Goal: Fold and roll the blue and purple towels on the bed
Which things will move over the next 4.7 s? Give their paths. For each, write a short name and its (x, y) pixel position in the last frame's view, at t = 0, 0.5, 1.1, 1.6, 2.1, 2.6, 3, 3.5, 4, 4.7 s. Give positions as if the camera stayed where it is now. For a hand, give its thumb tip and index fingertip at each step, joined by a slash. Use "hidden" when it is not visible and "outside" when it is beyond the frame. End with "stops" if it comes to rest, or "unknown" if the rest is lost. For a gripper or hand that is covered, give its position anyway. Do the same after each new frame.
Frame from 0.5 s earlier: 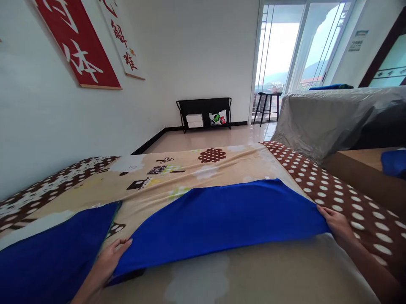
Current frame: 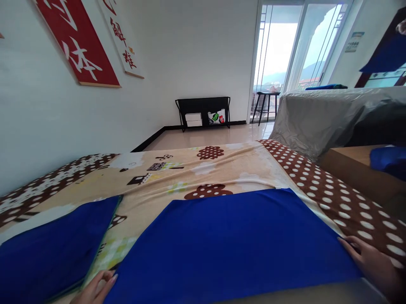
blue towel: (232, 238) (232, 239) (228, 224) (227, 225) (230, 237) (227, 241) stops
left hand: (116, 275)/(111, 282) (173, 209)/(170, 198) (163, 201)/(157, 204) (157, 202)/(159, 198) (174, 215)/(173, 202) (188, 207)/(187, 195) (218, 209)/(216, 197) (160, 215)/(157, 205) (192, 212)/(195, 196) (225, 210)/(224, 198)
right hand: (343, 243)/(344, 247) (285, 187)/(285, 185) (285, 188)/(286, 191) (280, 187)/(279, 185) (270, 201)/(265, 189) (254, 200)/(251, 187) (231, 207)/(227, 197) (276, 197)/(274, 188) (246, 198)/(244, 187) (223, 207)/(219, 199)

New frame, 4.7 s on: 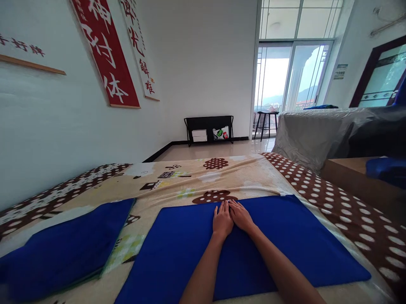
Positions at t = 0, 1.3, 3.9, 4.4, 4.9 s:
left hand: (230, 212)/(230, 202) (218, 214)/(217, 204) outside/(128, 273) (142, 289)/(138, 259) (210, 217)/(210, 207)
right hand: (229, 209)/(225, 203) (257, 210)/(253, 202) (343, 271)/(335, 250) (314, 249)/(310, 230) (246, 212)/(242, 204)

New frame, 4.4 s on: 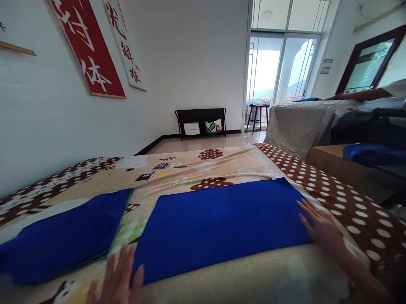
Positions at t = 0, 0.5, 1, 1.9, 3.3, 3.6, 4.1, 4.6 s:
left hand: (152, 260)/(145, 235) (209, 200)/(208, 192) (174, 202)/(175, 191) (221, 199)/(221, 190) (189, 199)/(189, 189) (227, 211)/(225, 199) (141, 266)/(148, 244) unknown
right hand: (299, 217)/(297, 203) (242, 194)/(238, 188) (272, 186)/(270, 180) (236, 194)/(234, 187) (262, 188)/(261, 179) (235, 209)/(231, 200) (317, 226)/(306, 217) (311, 250)/(305, 229)

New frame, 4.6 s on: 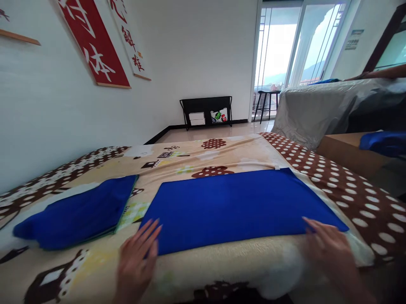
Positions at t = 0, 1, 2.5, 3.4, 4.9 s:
blue towel: (230, 205) (233, 197) (219, 179) (220, 206) (221, 210)
right hand: (307, 239)/(303, 219) (264, 221)/(255, 215) (270, 179)/(270, 169) (275, 238)/(271, 223) (280, 245)/(278, 230)

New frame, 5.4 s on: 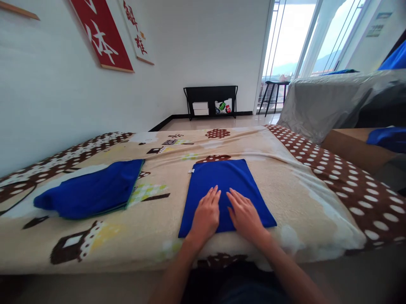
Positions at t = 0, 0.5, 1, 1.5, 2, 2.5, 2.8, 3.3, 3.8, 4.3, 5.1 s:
left hand: (214, 207)/(219, 195) (208, 211)/(207, 201) (212, 170)/(211, 164) (214, 166)/(213, 159) (214, 167)/(210, 162) (219, 176)/(217, 169) (217, 220)/(223, 204) (180, 243)/(191, 228) (178, 237)/(186, 230) (183, 224)/(185, 221) (190, 229)/(188, 224)
right hand: (234, 206)/(229, 194) (250, 207)/(250, 193) (225, 170)/(224, 164) (222, 169)/(224, 161) (236, 164)/(241, 158) (230, 174)/(231, 167) (238, 219)/(228, 204) (272, 231)/(261, 220) (277, 225)/(268, 220) (268, 210)/(265, 208) (267, 214)/(268, 215)

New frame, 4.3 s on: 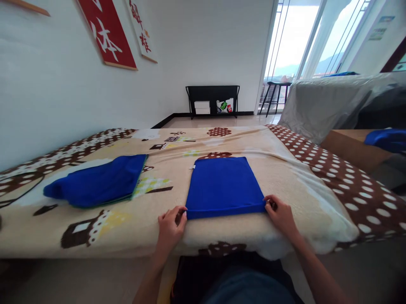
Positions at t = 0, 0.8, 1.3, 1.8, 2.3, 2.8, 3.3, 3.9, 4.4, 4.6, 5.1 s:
left hand: (185, 214)/(187, 212) (192, 218)/(191, 214) (226, 235)/(228, 215) (231, 230)/(235, 213) (231, 230)/(232, 211) (215, 228)/(216, 210) (190, 227)/(193, 214) (181, 217)/(186, 213) (179, 221)/(183, 220) (191, 219)/(193, 213) (198, 227)/(203, 215)
right hand: (266, 203)/(264, 201) (265, 207)/(266, 208) (266, 208)/(266, 208) (266, 213)/(266, 202) (233, 232)/(229, 207) (241, 229)/(237, 207) (266, 221)/(260, 205) (270, 211)/(264, 207) (272, 215)/(268, 214) (266, 214)/(261, 208) (253, 221)/(247, 211)

